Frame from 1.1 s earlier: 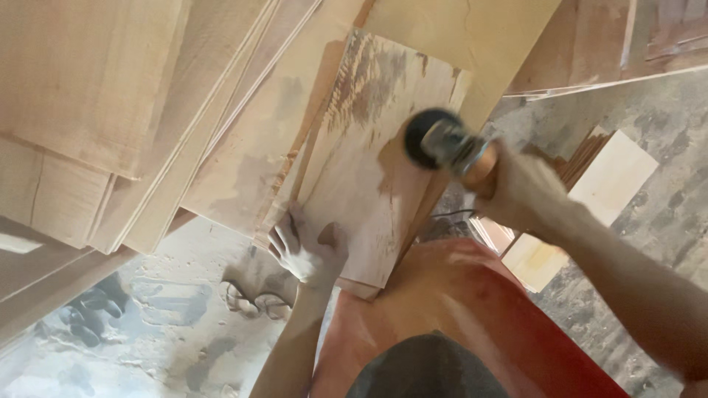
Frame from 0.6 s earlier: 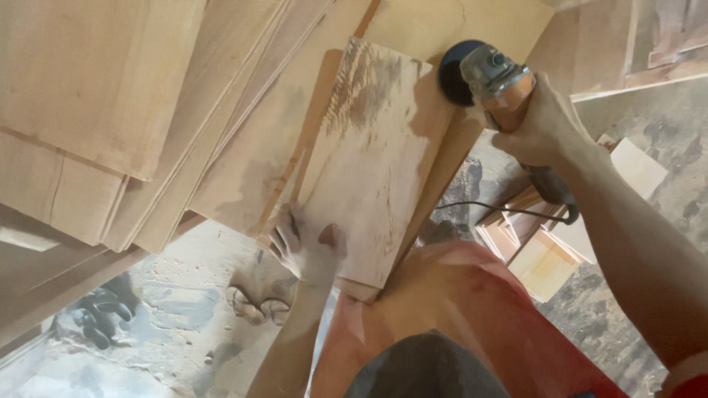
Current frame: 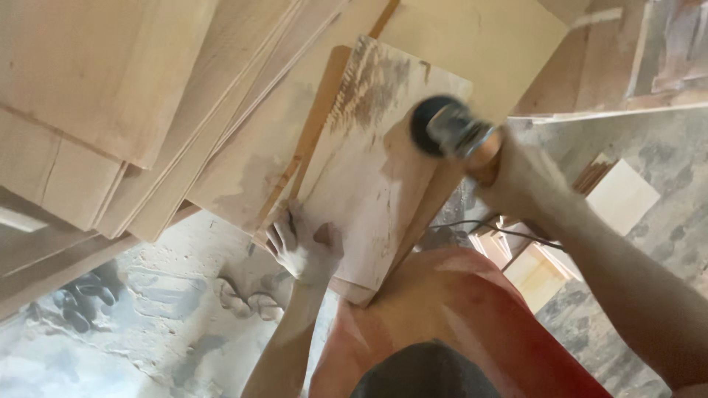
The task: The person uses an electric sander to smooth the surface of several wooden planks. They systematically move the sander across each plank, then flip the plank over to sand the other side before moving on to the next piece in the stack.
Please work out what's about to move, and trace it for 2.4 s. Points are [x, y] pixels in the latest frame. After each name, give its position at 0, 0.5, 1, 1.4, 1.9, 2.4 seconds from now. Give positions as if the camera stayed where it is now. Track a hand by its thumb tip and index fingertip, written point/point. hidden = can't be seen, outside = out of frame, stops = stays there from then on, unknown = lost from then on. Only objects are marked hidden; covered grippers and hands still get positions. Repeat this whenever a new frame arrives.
orange and grey electric disc sander: [473, 144] [468, 163] [566, 98] [580, 124] [567, 152] [419, 159]
pale wooden plank with dark streaks: [379, 160] [377, 163] [375, 155] [388, 119] [393, 119] [351, 170]
left hand: [330, 222]/[291, 197] [332, 225]/[295, 198] [327, 216]/[289, 191] [323, 157]/[301, 140] [327, 136]/[303, 129] [286, 202]/[248, 205]
right hand: [483, 186]/[499, 142] [475, 193]/[492, 155] [537, 136]/[558, 102] [560, 163]/[556, 151] [553, 188]/[546, 161] [416, 197]/[408, 167]

